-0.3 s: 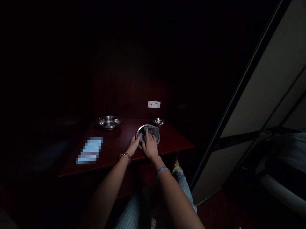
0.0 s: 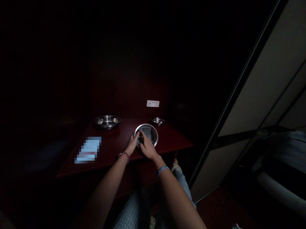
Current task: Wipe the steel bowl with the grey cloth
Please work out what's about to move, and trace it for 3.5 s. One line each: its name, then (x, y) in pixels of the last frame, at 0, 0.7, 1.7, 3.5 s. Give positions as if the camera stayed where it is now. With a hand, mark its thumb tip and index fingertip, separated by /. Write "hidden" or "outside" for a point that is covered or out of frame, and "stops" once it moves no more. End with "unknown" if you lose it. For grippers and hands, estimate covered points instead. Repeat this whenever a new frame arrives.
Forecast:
right hand: (141, 144)/(140, 130) (144, 138)/(145, 137) (151, 138)/(150, 131) unknown

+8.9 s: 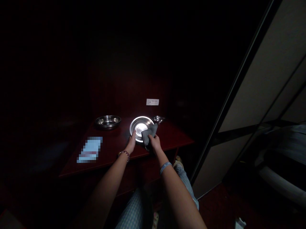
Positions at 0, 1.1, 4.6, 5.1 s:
left hand: (135, 129)/(140, 129) (137, 129)/(139, 129) (140, 135)/(141, 133) (139, 134)/(141, 133)
right hand: (148, 134)/(148, 133) (152, 133)/(153, 136) (152, 136)/(152, 139) (152, 136)/(152, 140)

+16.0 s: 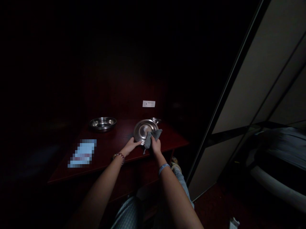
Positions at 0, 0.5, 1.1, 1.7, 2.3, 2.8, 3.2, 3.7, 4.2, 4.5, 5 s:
left hand: (144, 141)/(141, 138) (144, 141)/(141, 138) (144, 140)/(140, 138) (143, 139)/(141, 137) (144, 139)/(142, 136) (140, 137)/(140, 136) (140, 136)/(140, 135) (134, 131)/(136, 133) unknown

